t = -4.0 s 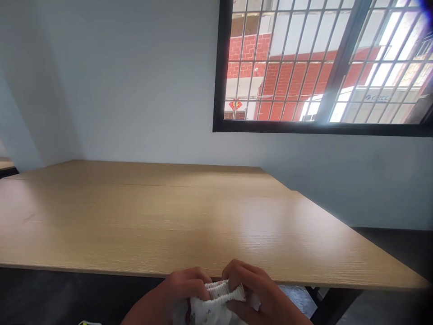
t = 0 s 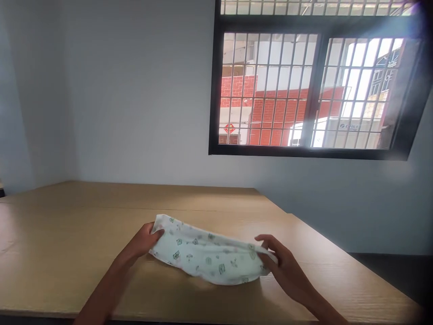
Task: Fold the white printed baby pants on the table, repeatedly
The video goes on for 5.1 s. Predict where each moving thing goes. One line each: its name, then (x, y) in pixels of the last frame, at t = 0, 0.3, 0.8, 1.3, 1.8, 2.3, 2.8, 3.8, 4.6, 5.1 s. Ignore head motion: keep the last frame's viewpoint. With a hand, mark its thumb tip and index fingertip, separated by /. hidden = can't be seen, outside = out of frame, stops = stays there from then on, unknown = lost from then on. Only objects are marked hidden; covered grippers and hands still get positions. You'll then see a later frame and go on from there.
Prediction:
white printed baby pants: (210, 256) (208, 255) (207, 253) (203, 255) (203, 274) (213, 290) (207, 266) (205, 282) (211, 266) (205, 265)
left hand: (167, 230)/(164, 235) (168, 237)/(166, 238) (190, 254)/(198, 234) (191, 275)/(187, 249) (182, 251)/(179, 251) (206, 255)/(213, 248) (197, 237)/(198, 228) outside/(202, 293) (197, 259)/(204, 248) (207, 299)/(212, 268)
right hand: (259, 252)/(254, 246) (241, 239)/(242, 236) (234, 241)/(228, 233) (218, 274)/(217, 247) outside/(230, 289) (226, 265)/(215, 255) (205, 238)/(200, 230) (229, 322)/(210, 305) (220, 252)/(215, 250) (217, 295)/(203, 274)

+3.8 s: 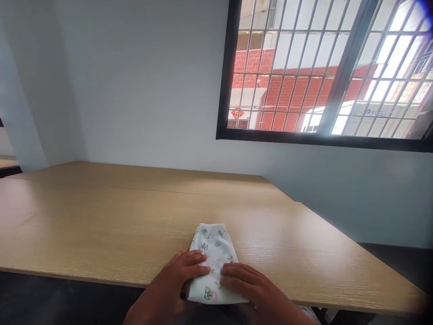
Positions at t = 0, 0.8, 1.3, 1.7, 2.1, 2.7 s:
white printed baby pants: (213, 262) (219, 247) (213, 246) (213, 256) (214, 260) (211, 235)
left hand: (200, 303)/(211, 271) (206, 241)/(213, 231) (215, 276)/(220, 249) (203, 276)/(210, 273) (209, 249)/(215, 240) (206, 230)/(204, 223)
right hand: (237, 298)/(219, 282) (228, 235)/(223, 233) (225, 274)/(212, 254) (235, 277)/(223, 265) (225, 245)/(219, 237) (221, 226)/(221, 223)

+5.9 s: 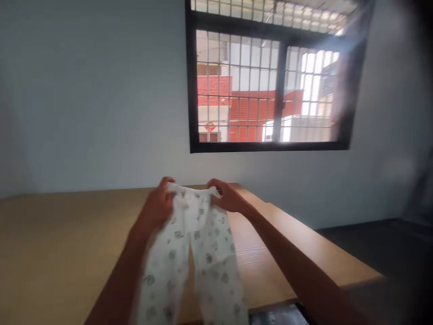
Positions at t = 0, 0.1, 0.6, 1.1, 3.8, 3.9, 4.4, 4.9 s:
white printed baby pants: (194, 239) (194, 243) (191, 260) (183, 274) (191, 242) (191, 241) (186, 244) (186, 243)
right hand: (215, 200)/(209, 192) (213, 207)/(205, 201) (211, 219)/(207, 219) (235, 276)/(222, 263) (203, 211)/(199, 206) (198, 211)/(195, 213) (202, 231)/(201, 233) (202, 232)/(200, 233)

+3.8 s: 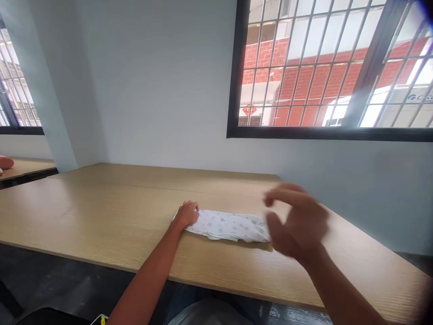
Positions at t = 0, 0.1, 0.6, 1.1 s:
right hand: (249, 200)/(244, 194) (240, 199)/(236, 200) (237, 218)/(235, 221) (237, 219)/(235, 220)

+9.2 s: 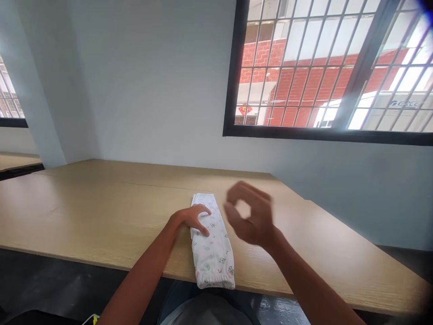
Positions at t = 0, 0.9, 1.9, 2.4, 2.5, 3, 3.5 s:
white printed baby pants: (210, 240) (216, 233) (224, 251) (225, 234) (222, 229) stops
left hand: (207, 235)/(212, 213) (209, 247)/(217, 239) (213, 291)/(227, 266) unknown

